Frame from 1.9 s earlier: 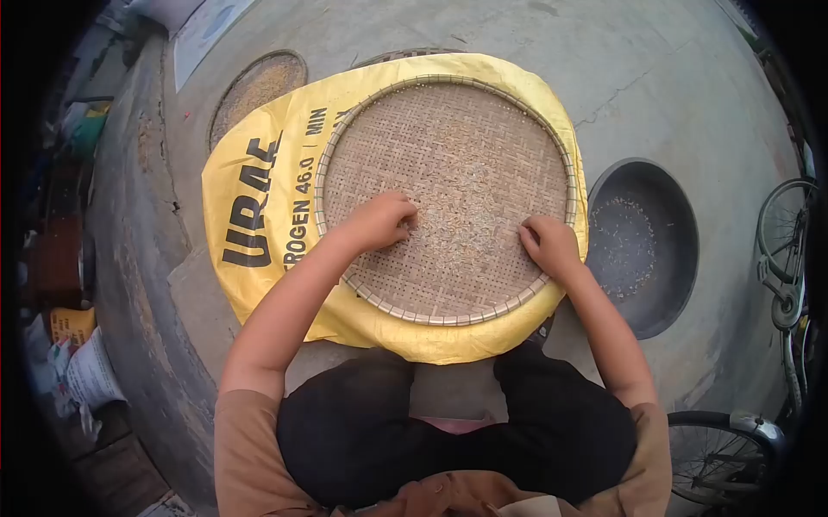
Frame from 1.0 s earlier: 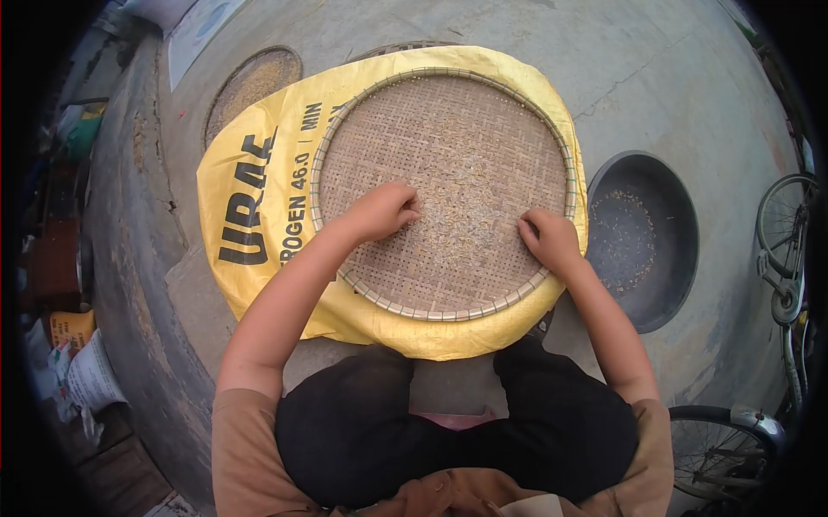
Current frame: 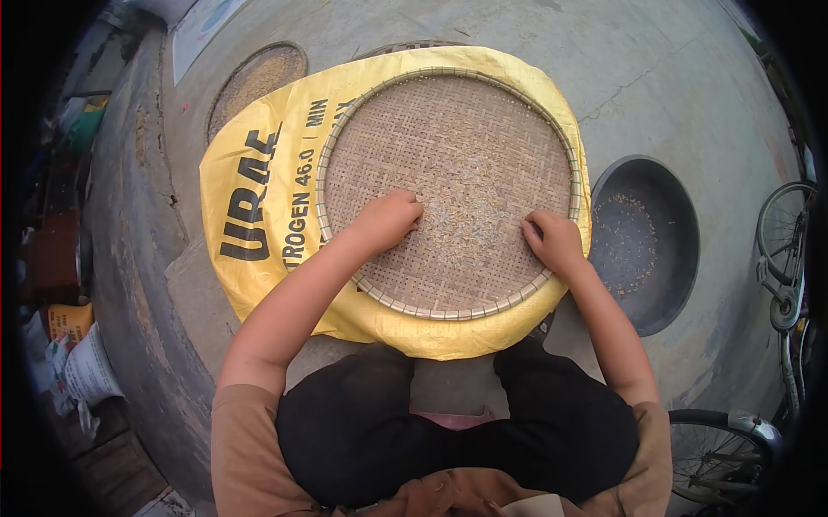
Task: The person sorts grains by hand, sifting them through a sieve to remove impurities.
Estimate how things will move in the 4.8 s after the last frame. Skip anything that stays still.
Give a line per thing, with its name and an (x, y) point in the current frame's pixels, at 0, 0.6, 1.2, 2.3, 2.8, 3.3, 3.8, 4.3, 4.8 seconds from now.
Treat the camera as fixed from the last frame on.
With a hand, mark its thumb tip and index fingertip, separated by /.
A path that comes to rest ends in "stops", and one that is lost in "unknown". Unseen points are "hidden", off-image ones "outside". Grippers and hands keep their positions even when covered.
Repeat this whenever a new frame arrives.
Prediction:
left hand: (414, 225)/(413, 219) (452, 199)/(460, 188) (422, 245)/(421, 237) (413, 238)/(413, 231) (457, 233)/(464, 230) (428, 248)/(429, 241) (510, 257)/(532, 239) (421, 267)/(426, 259) (512, 273)/(533, 265)

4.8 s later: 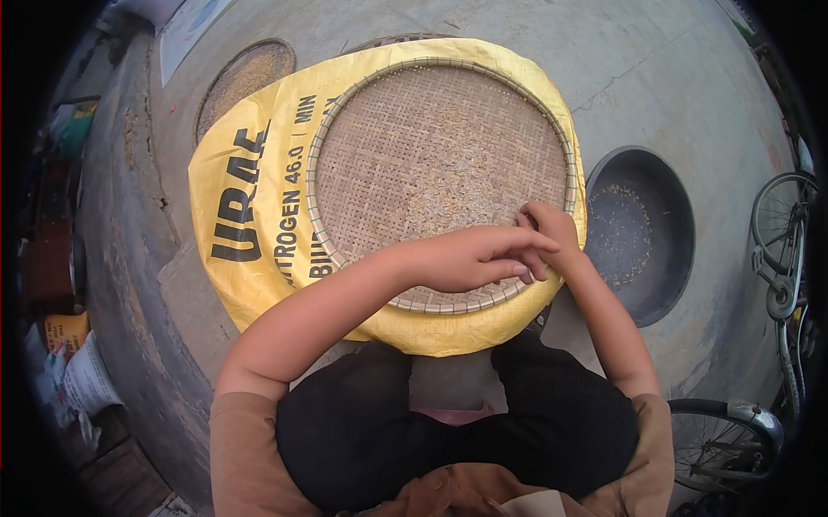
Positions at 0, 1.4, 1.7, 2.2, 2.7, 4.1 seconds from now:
left hand: (511, 267)/(531, 258) (353, 187)/(345, 165) stops
right hand: (520, 219)/(526, 218) (502, 259)/(506, 251) (479, 271)/(483, 263) (545, 246)/(549, 241) (506, 231)/(506, 223) (489, 216)/(492, 211)

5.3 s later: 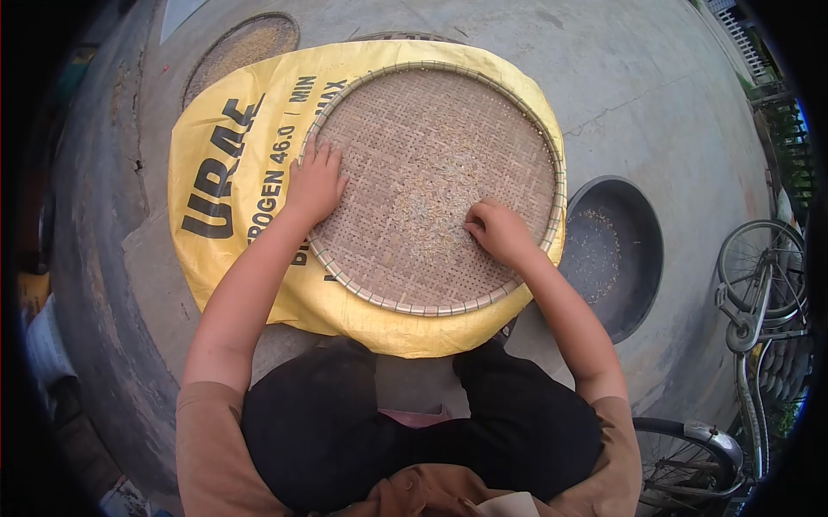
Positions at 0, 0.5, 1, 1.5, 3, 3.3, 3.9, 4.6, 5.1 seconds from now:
left hand: (343, 177)/(335, 148) (343, 177)/(335, 148) (363, 185)/(365, 165) (311, 165)/(296, 167) (295, 146)/(280, 155) (307, 172)/(289, 172) (341, 189)/(324, 143) (347, 196)/(327, 149) (346, 196)/(327, 151)
right hand: (470, 226)/(473, 222) (542, 223)/(545, 221) (531, 231)/(535, 209) (559, 214)/(577, 196) (555, 203)/(566, 204) (548, 210)/(561, 210) (495, 199)/(501, 193) (531, 231)/(544, 220) (508, 223)/(515, 220)

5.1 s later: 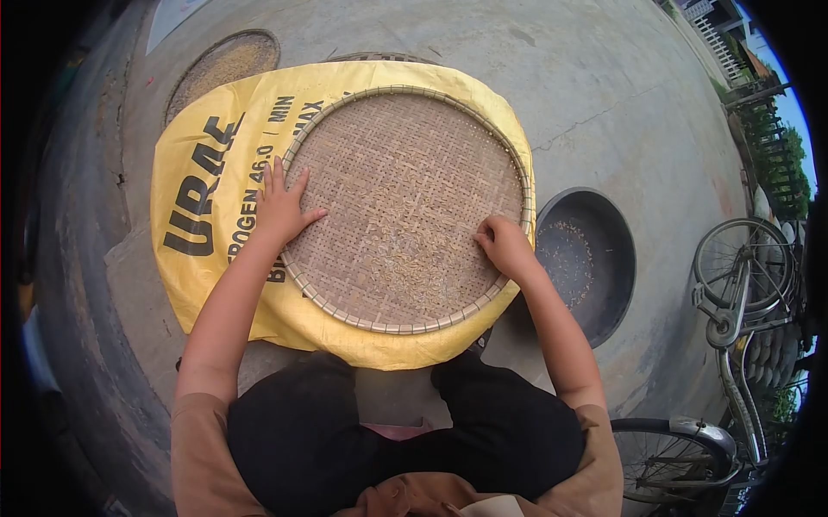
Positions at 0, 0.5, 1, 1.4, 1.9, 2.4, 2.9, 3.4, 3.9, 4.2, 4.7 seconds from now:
right hand: (478, 238)/(485, 235) (479, 230)/(482, 226) (487, 224)/(491, 221) (480, 230)/(484, 226) (477, 228)/(482, 227) (563, 241)/(564, 235) (481, 254)/(482, 246) (523, 243)/(527, 238) (552, 248)/(558, 247) (524, 245)/(527, 235) (474, 253)/(478, 250)

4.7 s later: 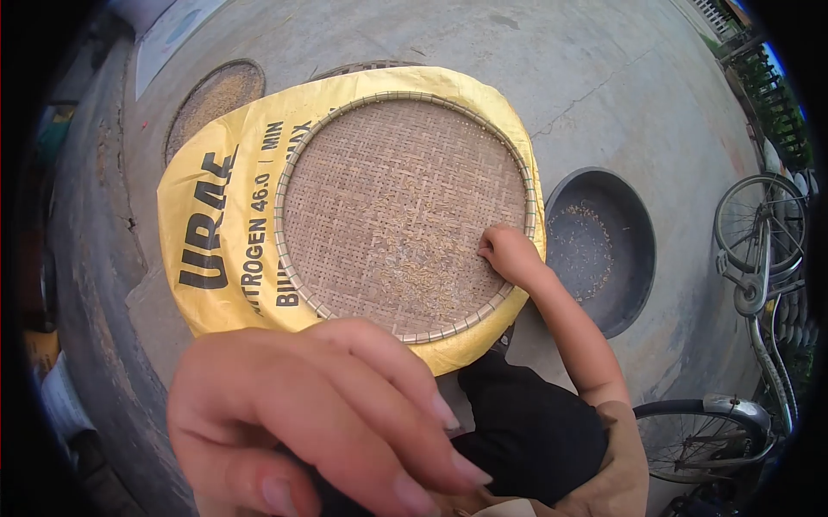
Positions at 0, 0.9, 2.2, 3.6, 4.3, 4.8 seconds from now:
right hand: (482, 253)/(486, 249) (479, 252)/(485, 249) (481, 267)/(485, 261) (506, 275)/(508, 270) (485, 283)/(485, 278) (523, 272)/(521, 257)

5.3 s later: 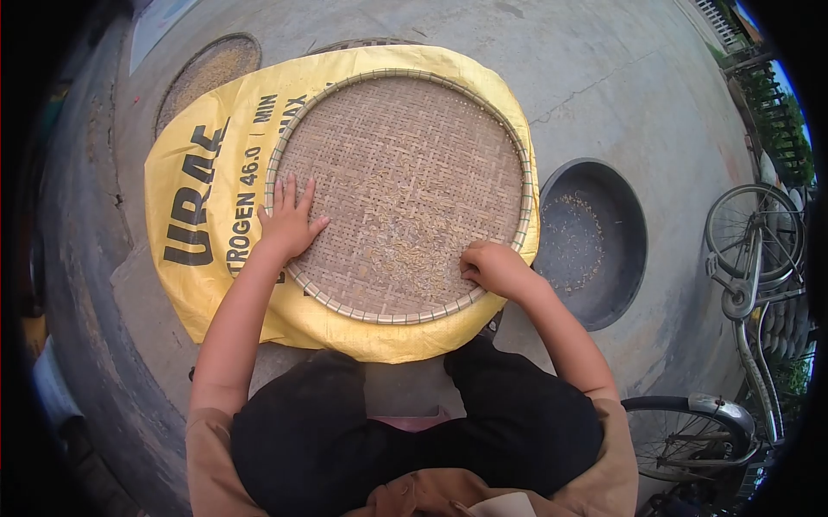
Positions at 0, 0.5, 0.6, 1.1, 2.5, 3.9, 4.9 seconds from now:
right hand: (467, 277)/(468, 268) (559, 238)/(568, 238) (543, 241)/(553, 240) (473, 274)/(473, 266) (472, 268)/(477, 264) (473, 247)/(475, 243) (462, 239)/(460, 231)

